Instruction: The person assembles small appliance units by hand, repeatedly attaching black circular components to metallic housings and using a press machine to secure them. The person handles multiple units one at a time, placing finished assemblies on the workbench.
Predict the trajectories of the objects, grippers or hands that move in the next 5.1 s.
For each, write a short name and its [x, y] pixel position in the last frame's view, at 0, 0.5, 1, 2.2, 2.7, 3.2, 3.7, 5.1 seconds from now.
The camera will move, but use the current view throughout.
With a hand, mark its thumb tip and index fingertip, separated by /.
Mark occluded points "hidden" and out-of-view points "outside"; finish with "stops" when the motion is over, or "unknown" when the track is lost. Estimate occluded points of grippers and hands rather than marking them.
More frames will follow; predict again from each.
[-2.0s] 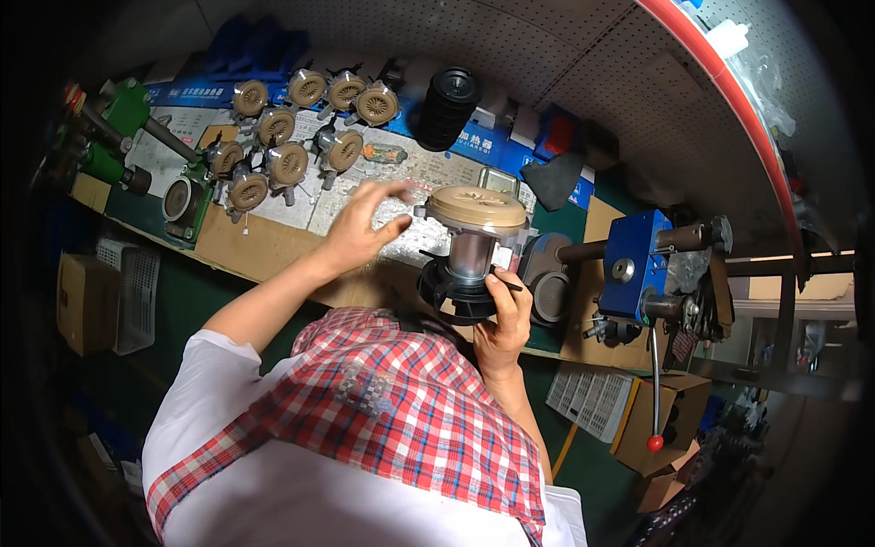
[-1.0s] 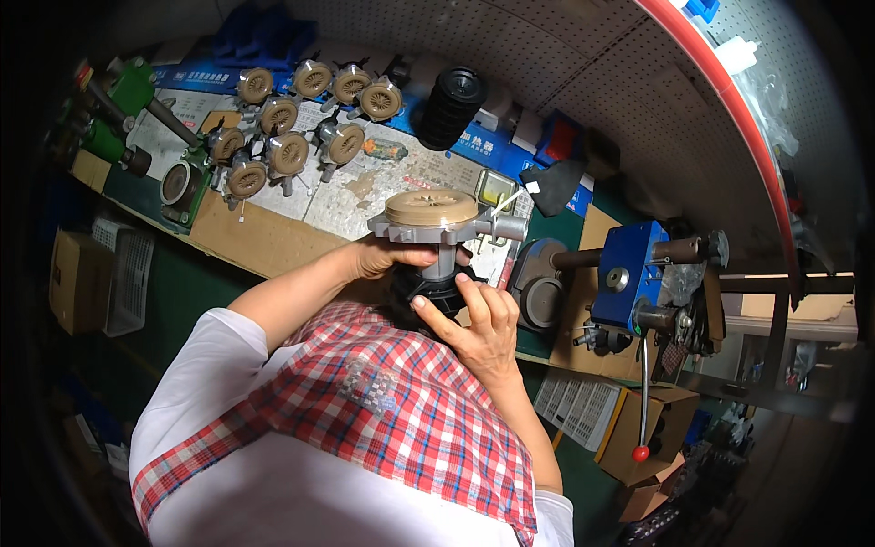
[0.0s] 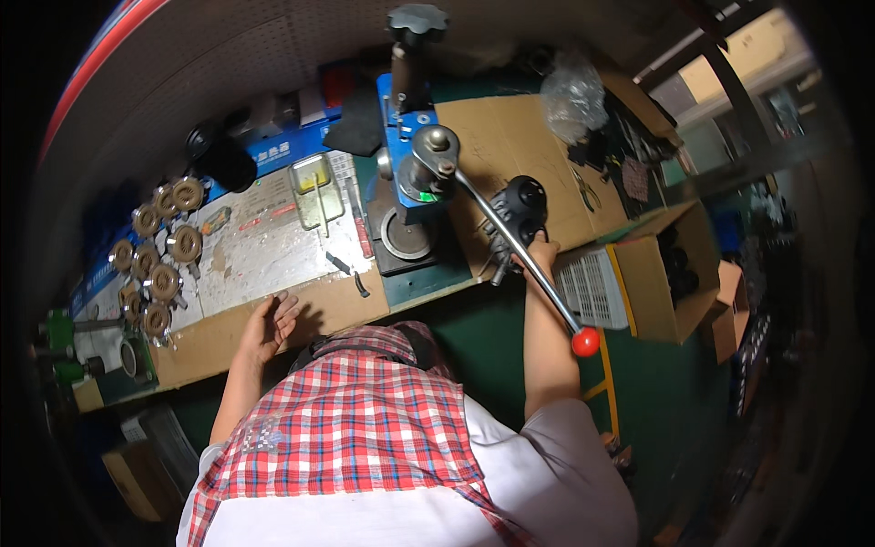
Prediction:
metal blower assembly with tan impeller and black cap: [513, 227] hidden hidden hidden hidden hidden hidden [524, 172]
metal housing with tan impeller: [183, 243] [182, 255] [222, 257] [225, 289] [225, 284] [201, 296] [176, 289] [407, 255]
black round cap: [206, 144] [206, 144] [206, 144] [206, 144] [206, 144] [206, 144] [183, 140] [415, 229]
thin applicator stick: [321, 202] [321, 202] [321, 202] [238, 240] [252, 241] [315, 193] hidden [319, 213]
left hand: [269, 296]/[287, 295] [203, 274]/[192, 279] [239, 275]/[237, 266] [243, 292]/[251, 294] [244, 293]/[248, 293] [209, 297]/[224, 300] [191, 290]/[184, 275] [415, 253]/[400, 219]
right hand: [539, 228]/[544, 238] [522, 229]/[519, 231] [336, 250]/[338, 246] [261, 242]/[246, 236] [270, 231]/[270, 236] [320, 203]/[331, 193] [191, 144]/[184, 130] [427, 210]/[424, 191]

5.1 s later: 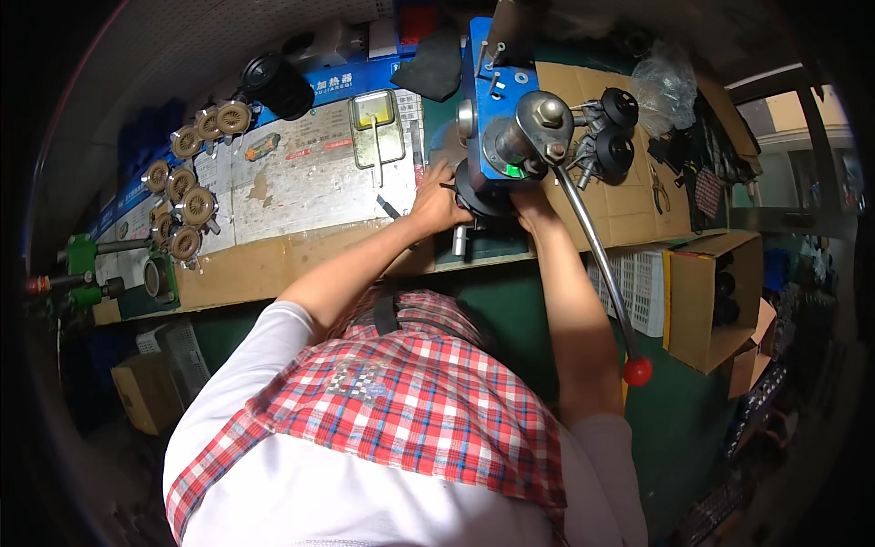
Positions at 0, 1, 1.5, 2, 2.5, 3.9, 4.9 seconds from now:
metal housing with tan impeller: [466, 216] [461, 224] [462, 229] [463, 223] [473, 218] [168, 257] [161, 236]
black round cap: [479, 189] [485, 173] [490, 170] [484, 172] [480, 181] [297, 269] [293, 248]
press lever with red knob: [602, 263] [602, 263] [561, 230] [555, 220] [540, 203] [613, 270] [613, 270]
thin dark gauge strip: hidden hidden hidden hidden hidden [308, 243] [394, 206]
left hand: [474, 214]/[464, 174] [489, 199]/[476, 148] [489, 196]/[481, 149] [486, 200]/[478, 153] [467, 169]/[457, 168] [264, 220]/[294, 202] [268, 214]/[285, 182]
right hand: [497, 172]/[497, 151] [585, 172]/[563, 180] [562, 278]/[570, 269] [549, 249]/[552, 263] [534, 224]/[537, 232] [321, 268]/[294, 241] [371, 216]/[406, 180]

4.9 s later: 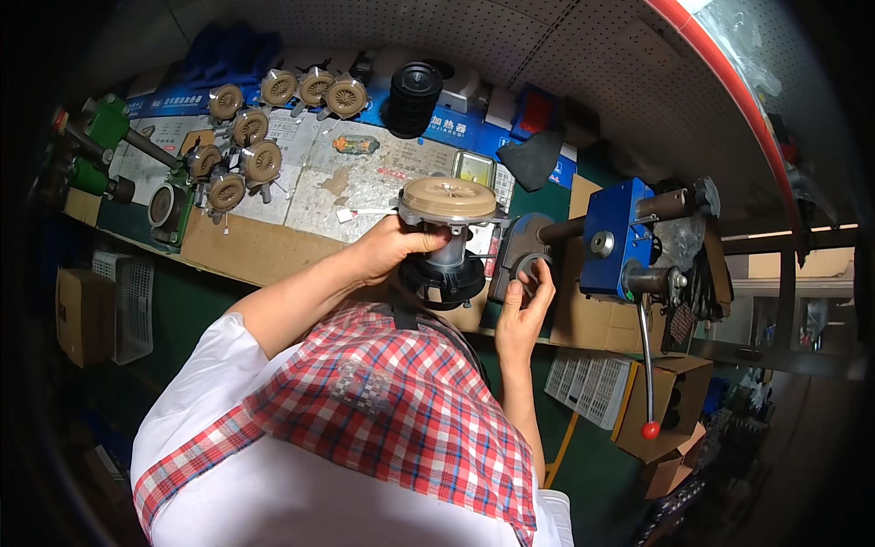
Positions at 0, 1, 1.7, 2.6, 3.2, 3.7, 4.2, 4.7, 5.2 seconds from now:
metal housing with tan impeller: [447, 219] [467, 218] [476, 229] [393, 256] [389, 256] [389, 256] hidden hidden hidden
dark gray cloth pad: [532, 159] [532, 159] [532, 159] [532, 159] [532, 159] [537, 147] [391, 249] [395, 258] [393, 268]
thin dark gauge strip: [528, 279] [479, 269] hidden [512, 330] hidden hidden hidden hidden hidden
left hand: [444, 238]/[455, 215] [442, 234]/[465, 214] [461, 255]/[470, 232] [374, 267]/[378, 248] [249, 329]/[241, 326] [223, 398]/[213, 387] [335, 250]/[321, 230] [369, 213]/[372, 236] [370, 224]/[370, 241]
right hand: [512, 280]/[539, 262] [464, 291]/[472, 268] [476, 310]/[465, 298] [510, 342]/[512, 328] [501, 195]/[505, 195] [549, 141]/[554, 139] [407, 290]/[412, 277] [420, 210]/[416, 240] [414, 224]/[412, 247]

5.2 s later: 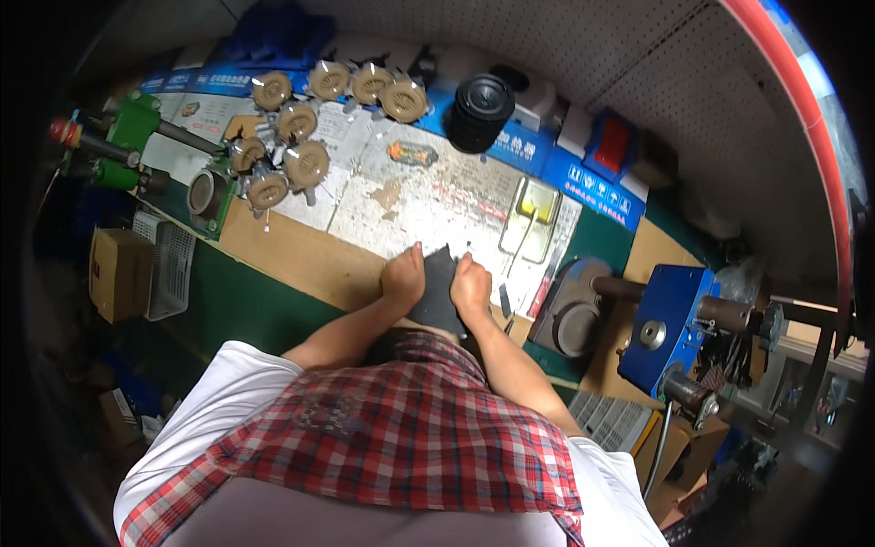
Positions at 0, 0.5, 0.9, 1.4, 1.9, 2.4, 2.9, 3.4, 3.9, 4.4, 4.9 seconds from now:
metal housing with tan impeller: hidden hidden hidden [437, 279] [506, 272] [497, 313] [536, 337] [619, 367] hidden hidden hidden
metal housing with tan impeller: [267, 189] [267, 189] [267, 189] [267, 189] [267, 189] [267, 189] [267, 189] [267, 189] [272, 185] [316, 238] [360, 271]
black round cap: hidden hidden hidden hidden [490, 404] [497, 475] [562, 446] [649, 396] hidden hidden hidden
thin applicator stick: [522, 242] [522, 242] [522, 242] [522, 242] [522, 242] [522, 242] [522, 242] [522, 242] [522, 242] [525, 236] [531, 205]
dark gray cloth pad: [437, 289] [437, 270] [442, 281] [618, 211] stops
left hand: [418, 245]/[417, 260] [424, 255]/[418, 238] [387, 273]/[384, 250] [441, 304]/[441, 286] [505, 310]/[521, 282] [483, 341]/[508, 302] [521, 329]/[522, 362] [392, 289]/[404, 295] [273, 189]/[252, 175] [334, 255]/[332, 236] [339, 324]/[343, 311]
right hand: [465, 252]/[460, 272] [450, 274]/[468, 261] [477, 278]/[480, 276] [616, 255]/[637, 250] [528, 355]/[552, 330] [481, 398]/[540, 356] [536, 384]/[549, 371] [646, 382]/[634, 376] [588, 391]/[579, 390] [525, 259]/[530, 259] [535, 223]/[539, 215]

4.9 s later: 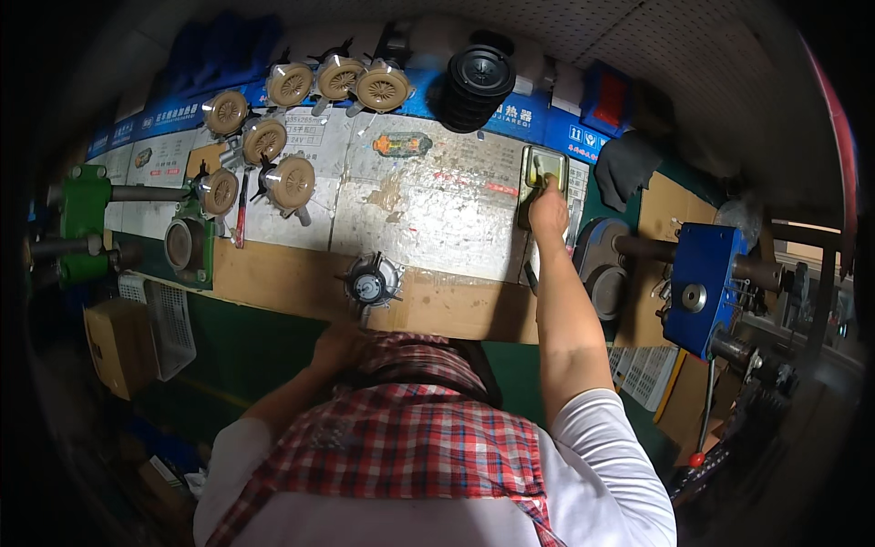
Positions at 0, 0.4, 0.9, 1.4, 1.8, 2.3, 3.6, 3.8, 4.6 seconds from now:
metal housing with tan impeller: [372, 283] [380, 275] [432, 272] [427, 270] [384, 256] [322, 243] [552, 342] [576, 327] [586, 301]
black round cap: [481, 71] [481, 71] [481, 71] [481, 71] [481, 71] [481, 70] [594, 325] [617, 307] [615, 285]
thin applicator stick: [539, 176] [567, 180] [479, 256] [473, 249] [548, 190] hidden [556, 227] stops
left hand: [365, 344]/[365, 329] [392, 288]/[373, 244] [449, 282]/[424, 272] [441, 285]/[413, 268] [396, 247]/[397, 250] [323, 238]/[334, 239] [561, 355]/[555, 324] [589, 338]/[582, 304] [592, 305]/[599, 245]
right hand: [545, 194]/[547, 184] [563, 195]/[567, 178] [519, 270]/[493, 243] [503, 252]/[488, 238] [551, 201]/[555, 207] [462, 104]/[478, 77] [621, 304]/[597, 310] [638, 292]/[622, 289] [633, 275]/[634, 265]

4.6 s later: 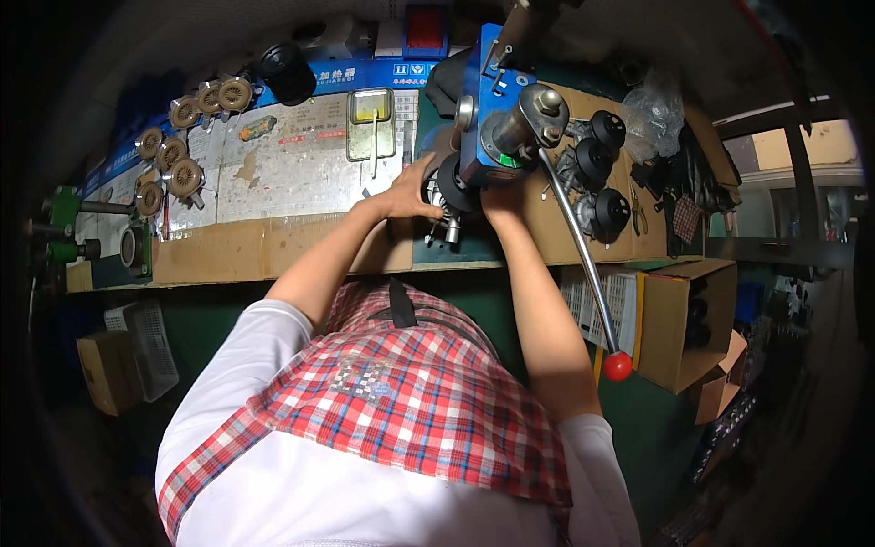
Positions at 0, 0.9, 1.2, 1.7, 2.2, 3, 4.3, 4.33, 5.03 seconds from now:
metal housing with tan impeller: [448, 216] [462, 211] [455, 208] [438, 224] [416, 212] [415, 208] [313, 160] [303, 160] [306, 180]
black round cap: [461, 182] [478, 174] [469, 175] hidden hidden [446, 180] [314, 203] [306, 206] [298, 238]
press lever with red knob: [582, 253] [551, 240] [539, 230] [494, 196] [496, 198] [595, 271] stops
left hand: [446, 214]/[438, 152] [479, 195]/[476, 147] [471, 196]/[467, 150] [449, 209]/[453, 170] [420, 153]/[423, 163] [435, 140]/[429, 140] [284, 179]/[312, 211] [280, 179]/[316, 212] [297, 202]/[326, 172]
right hand: [482, 168]/[486, 160] [547, 287]/[554, 285] [532, 269]/[532, 288] [501, 238]/[507, 244] [496, 243]/[502, 248] [508, 214]/[491, 205] [334, 215]/[347, 186] [327, 220]/[341, 182] [346, 271]/[345, 203]

